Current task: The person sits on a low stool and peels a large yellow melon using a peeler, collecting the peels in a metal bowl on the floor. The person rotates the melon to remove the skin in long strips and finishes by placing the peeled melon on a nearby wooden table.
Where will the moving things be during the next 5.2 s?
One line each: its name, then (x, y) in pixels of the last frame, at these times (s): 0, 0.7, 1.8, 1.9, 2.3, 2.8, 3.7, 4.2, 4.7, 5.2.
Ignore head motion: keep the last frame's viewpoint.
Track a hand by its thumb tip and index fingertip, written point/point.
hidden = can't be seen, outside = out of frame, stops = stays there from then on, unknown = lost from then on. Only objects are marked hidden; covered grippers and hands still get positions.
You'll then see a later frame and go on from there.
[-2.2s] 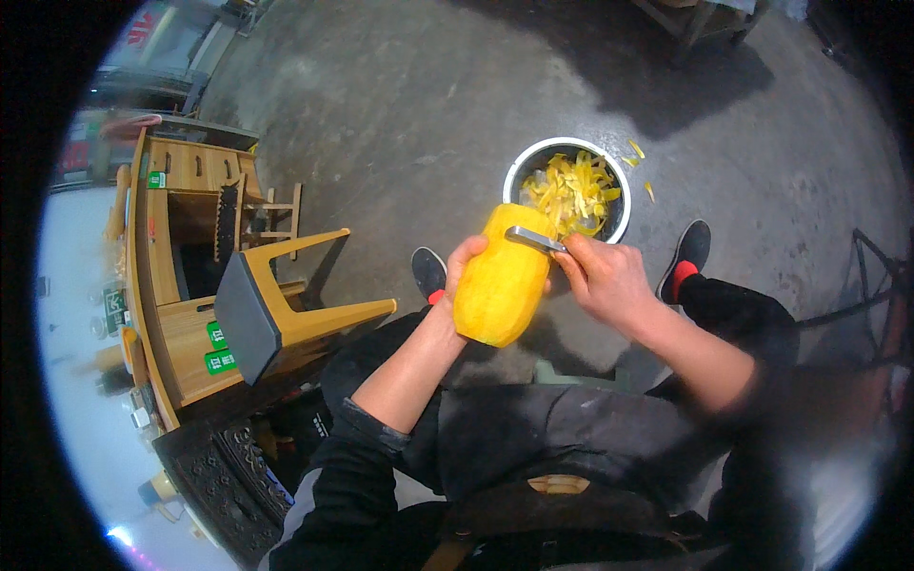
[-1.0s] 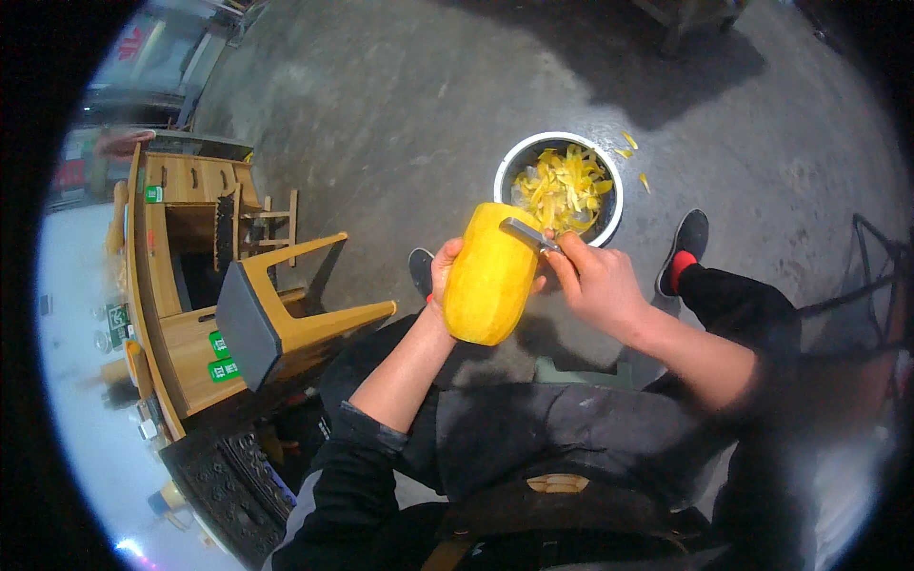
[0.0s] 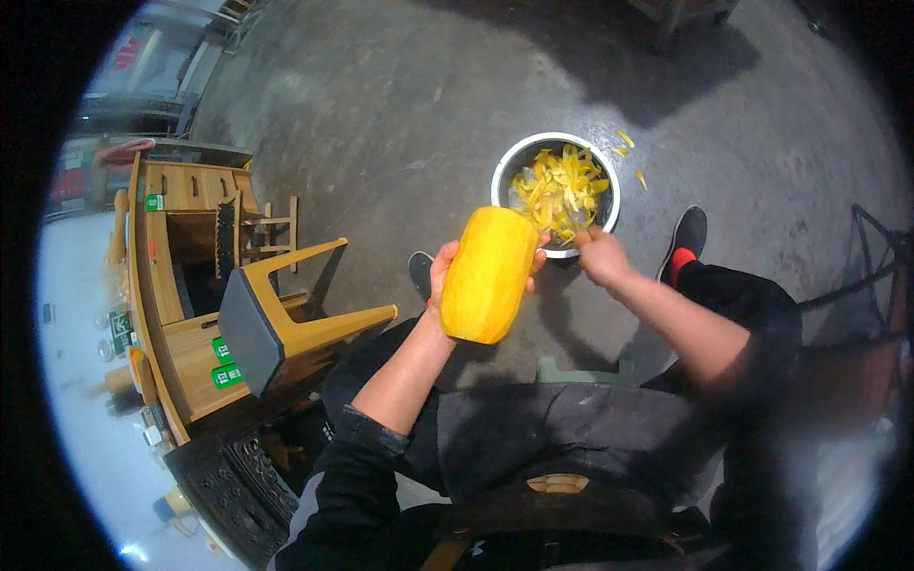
peeled yellow melon half: (488, 274) (493, 271) (502, 283) (502, 287) (508, 286) (511, 283) (504, 280) (498, 282) (494, 270) (497, 271)
metal peeler: (576, 228) (522, 242) (517, 250) (520, 233) (568, 217) (583, 202) (557, 192) (577, 226) (529, 244) (533, 227)
left hand: (456, 238)/(524, 222) (467, 245)/(511, 235) (500, 278)/(526, 250) (500, 283)/(527, 255) (507, 283)/(531, 254) (518, 279)/(531, 245) (499, 272)/(529, 245) (451, 271)/(515, 201) (453, 253)/(503, 209) (462, 253)/(523, 231)
right hand: (581, 230)/(581, 246) (543, 261)/(551, 258) (542, 265)/(556, 260) (549, 251)/(562, 248) (567, 226)/(570, 241) (584, 220)/(580, 236) (575, 218)/(581, 222) (581, 240)/(582, 257) (550, 262)/(564, 263) (553, 246)/(565, 246)

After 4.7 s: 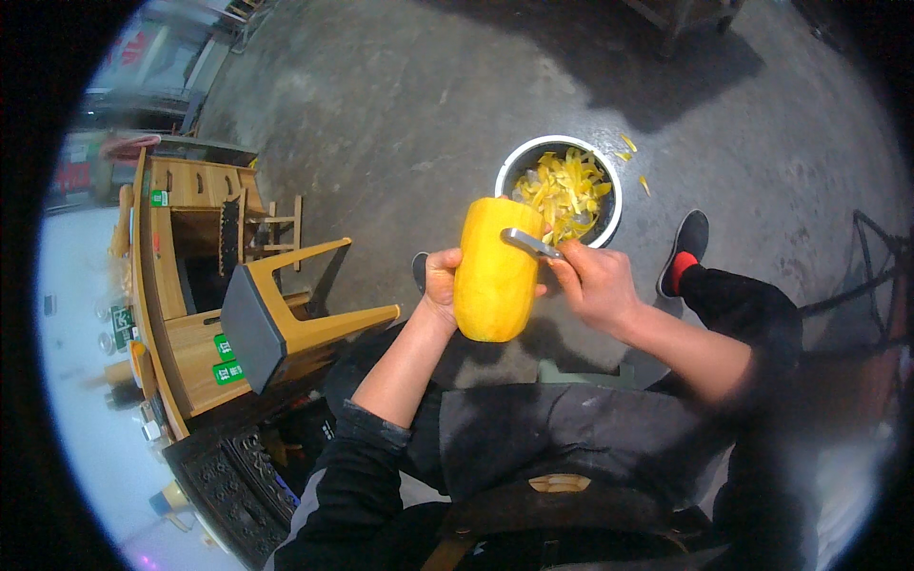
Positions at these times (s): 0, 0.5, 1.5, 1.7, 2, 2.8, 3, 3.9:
metal peeler: (533, 244) (536, 228) (545, 226) (566, 238) (532, 242) (539, 224) (552, 223) (588, 231)
left hand: (458, 252)/(507, 210) (466, 252)/(526, 232) (473, 260)/(530, 241) (469, 256)/(526, 235) (465, 254)/(519, 239) (466, 254)/(531, 241) (470, 251)/(535, 241) (464, 244)/(520, 224)
right hand: (553, 262)/(567, 263) (555, 247)/(567, 247) (565, 245)/(570, 254) (572, 243)/(574, 257) (551, 262)/(559, 263) (557, 250)/(566, 251) (564, 245)/(572, 250) (587, 240)/(590, 256)

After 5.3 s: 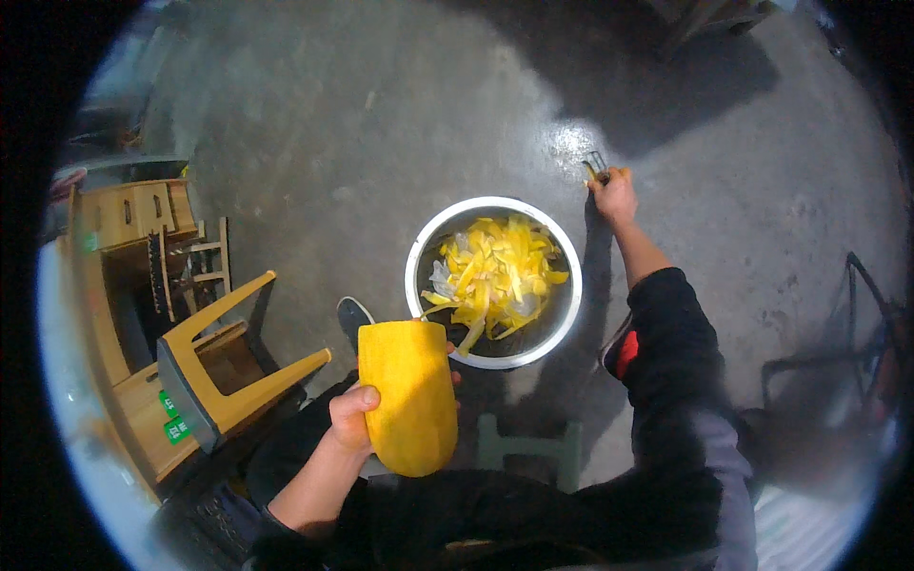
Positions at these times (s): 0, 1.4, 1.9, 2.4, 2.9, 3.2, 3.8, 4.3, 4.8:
peeled yellow melon half: (408, 395) (404, 412) (403, 415) (412, 408) (407, 404) (362, 406) (410, 378) (371, 330) (296, 318)
metal peeler: (598, 166) (567, 225) (644, 208) (629, 215) (682, 202) (565, 264) (446, 369) (553, 260) (587, 287)
small bunch of yellow peel scraps: (591, 177) (544, 270) hidden hidden hidden hidden hidden hidden hidden
single yellow peel strip: (616, 232) (616, 232) (616, 232) (617, 221) (651, 178) hidden hidden hidden hidden
left hand: (374, 396)/(423, 328) (367, 421)/(425, 356) (368, 422)/(424, 357) (384, 415)/(434, 357) (367, 409)/(416, 379) (307, 427)/(352, 382) (375, 400)/(319, 348) (331, 325)/(338, 306) (265, 326)/(270, 308)
right hand: (590, 184)/(604, 174) (563, 263)/(567, 246) (612, 213)/(616, 214) (618, 230)/(627, 234) (640, 210)/(651, 211) (556, 276)/(565, 252) (433, 377)/(413, 384) (503, 293)/(499, 275) (557, 307)/(585, 310)

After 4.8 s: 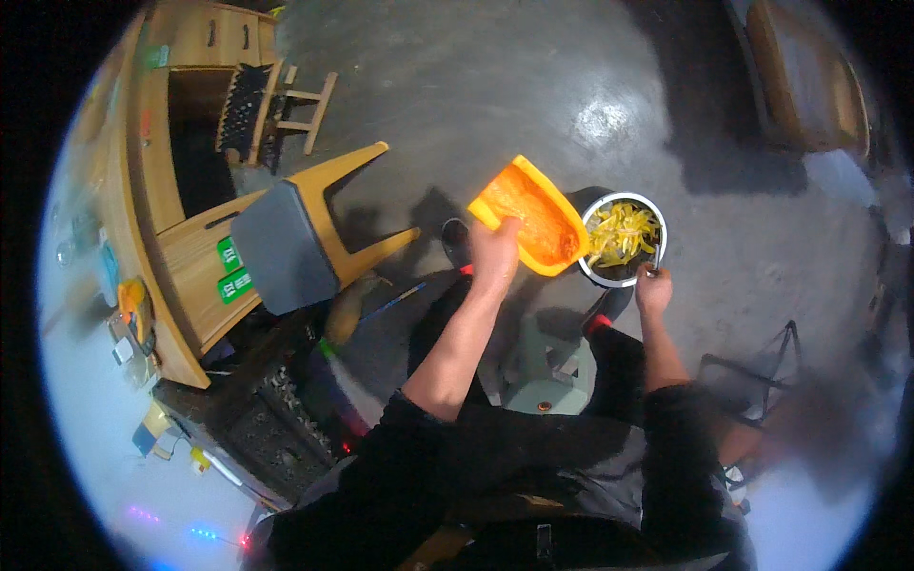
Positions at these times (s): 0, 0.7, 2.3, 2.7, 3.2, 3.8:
peeled yellow melon half: (531, 217) (464, 211) (139, 162) (135, 203) stops
metal peeler: (657, 260) (421, 73) hidden hidden hidden hidden
hollowed orange melon half: (136, 307) (136, 307) (136, 307) (136, 307) (136, 307) (167, 318)
left hand: (515, 216)/(508, 202) (430, 167)/(424, 142) (130, 172)/(135, 167) (129, 218)/(131, 214) (116, 259)/(128, 259) (183, 321)/(195, 322)
right hand: (639, 263)/(648, 271) (434, 90)/(448, 54) (668, 249)/(669, 256) (635, 155)/(647, 162) (625, 115)/(638, 116) (604, 89)/(626, 97)

